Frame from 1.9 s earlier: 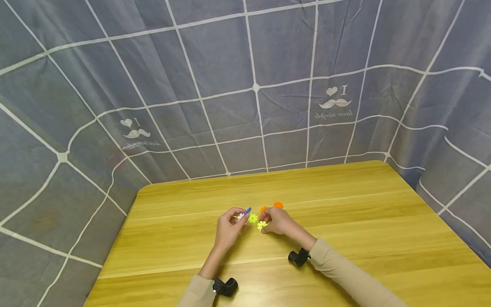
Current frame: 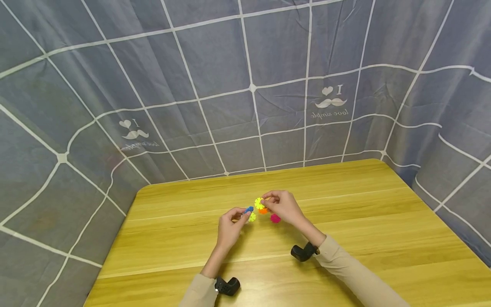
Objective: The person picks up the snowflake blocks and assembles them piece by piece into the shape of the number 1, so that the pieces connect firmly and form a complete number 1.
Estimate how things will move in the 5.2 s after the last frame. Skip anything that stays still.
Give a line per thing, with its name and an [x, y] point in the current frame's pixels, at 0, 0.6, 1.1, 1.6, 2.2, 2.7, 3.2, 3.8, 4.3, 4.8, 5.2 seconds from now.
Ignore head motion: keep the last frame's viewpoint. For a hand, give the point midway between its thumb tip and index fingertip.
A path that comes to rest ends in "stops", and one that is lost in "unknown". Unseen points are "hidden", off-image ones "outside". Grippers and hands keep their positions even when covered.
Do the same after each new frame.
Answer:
right hand: [259, 202] [257, 200] [257, 203] [258, 204] [258, 207] [259, 207] [259, 207] [261, 205] [267, 202] [274, 210] [274, 217]

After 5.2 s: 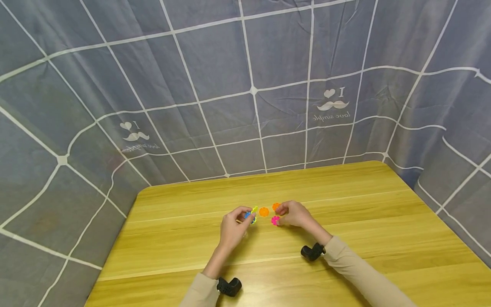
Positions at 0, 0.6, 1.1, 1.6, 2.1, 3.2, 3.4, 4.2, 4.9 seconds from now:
chain of joined snowflake blocks: [249, 215] [248, 215] [248, 217] [248, 219] [249, 218] [254, 222] [255, 223] [249, 220] [252, 220]
pink snowflake block: [275, 220] [276, 220] [277, 221] [279, 218] [277, 213] [267, 207] [267, 207] [264, 211] [265, 212]
right hand: [274, 220] [274, 223] [275, 222] [279, 221] [275, 212] [267, 205] [266, 205] [265, 209] [266, 210]

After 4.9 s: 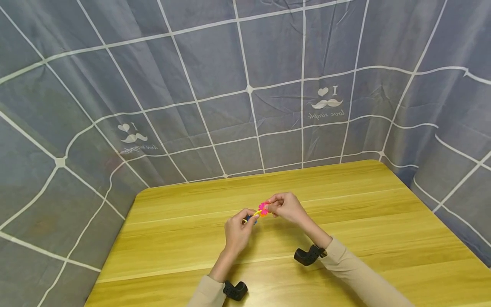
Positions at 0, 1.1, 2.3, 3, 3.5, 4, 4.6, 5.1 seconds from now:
chain of joined snowflake blocks: [250, 217] [252, 218] [242, 219] [240, 219] [240, 218] [242, 219] [244, 219] [246, 218]
yellow snowflake block: [256, 213] [259, 213] [244, 215] [242, 216] [241, 216] [242, 217] [245, 218] [246, 218]
pink snowflake block: [263, 208] [266, 209] [252, 210] [250, 211] [247, 212] [250, 214] stops
right hand: [264, 207] [265, 206] [275, 207] [272, 207] [273, 209] [275, 206] [273, 204] [267, 204]

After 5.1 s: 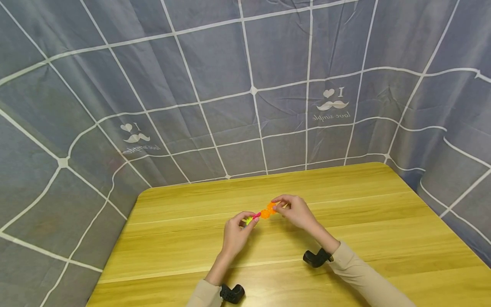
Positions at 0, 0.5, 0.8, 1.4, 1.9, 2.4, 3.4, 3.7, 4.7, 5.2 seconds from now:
pink snowflake block: [256, 216] [258, 214] [258, 216] [258, 216] [259, 217] [258, 219] [254, 218] [247, 214] [243, 214] [242, 214]
orange snowflake block: [272, 207] [267, 208] [266, 209] [265, 209] [266, 210] [265, 212] [260, 211] [253, 207] stops
left hand: [256, 218] [257, 218] [258, 219] [259, 220] [259, 220] [259, 221] [256, 215] [251, 213] stops
right hand: [270, 206] [266, 207] [265, 207] [265, 208] [266, 209] [266, 211] [266, 206] [268, 206] [264, 214] [263, 216]

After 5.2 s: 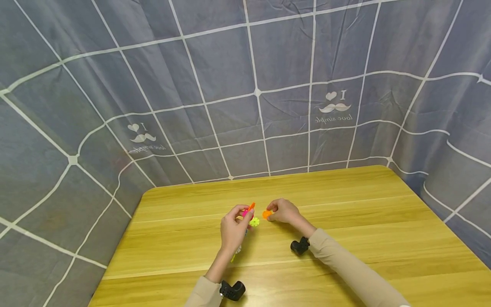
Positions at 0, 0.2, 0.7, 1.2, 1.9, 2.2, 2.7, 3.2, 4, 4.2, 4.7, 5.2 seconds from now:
chain of joined snowflake blocks: [245, 217] [246, 231] [245, 216] [249, 234] [250, 216] [251, 217] [251, 217] [256, 219] [258, 221] [259, 222] [261, 222] [258, 218]
pink snowflake block: [245, 213] [245, 213] [245, 213] [248, 214] [250, 215] [252, 218] [255, 220] [258, 222] [260, 224] [260, 225] [261, 225] [258, 218]
orange snowflake block: [252, 206] [250, 206] [251, 206] [252, 206] [256, 209] [256, 209] [258, 212] [259, 213] [259, 214] [259, 215] [262, 215] [263, 213]
orange snowflake block: [267, 214] [269, 214] [271, 216] [268, 206] [265, 201] [264, 203] [264, 204] [264, 205] [266, 207] stops
left hand: [250, 210] [249, 210] [249, 210] [251, 210] [253, 212] [255, 213] [257, 214] [258, 215] [260, 217] stops
right hand: [265, 216] [267, 216] [271, 215] [267, 205] [265, 200] [264, 201] [263, 202] [263, 202] [264, 204] stops

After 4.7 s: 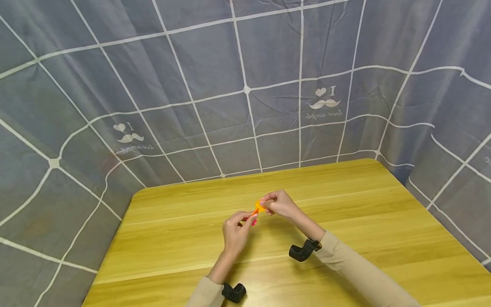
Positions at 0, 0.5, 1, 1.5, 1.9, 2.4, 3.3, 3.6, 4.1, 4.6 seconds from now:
chain of joined snowflake blocks: [253, 220] [251, 216] [245, 235] [239, 236] [233, 236] [230, 233] [229, 235] [226, 238] [231, 233] [233, 227]
pink snowflake block: [254, 223] [251, 215] [249, 217] [245, 217] [239, 213] hidden hidden hidden [237, 218] hidden
orange snowflake block: [254, 212] [255, 210] [255, 213] [250, 213] [242, 209] [236, 205] [233, 204] [232, 204] [235, 205] [237, 207]
orange snowflake block: [260, 206] [261, 206] [260, 208] [257, 208] [248, 204] [242, 199] [240, 198] [239, 198] [240, 199] [244, 202]
left hand: [255, 215] [255, 212] [257, 211] [252, 211] [245, 207] [240, 203] [239, 201] [238, 200] [238, 202] [242, 205]
right hand: [259, 204] [259, 202] [258, 204] [258, 201] [257, 205] [251, 213] [243, 220] [245, 220] [247, 220] [252, 211]

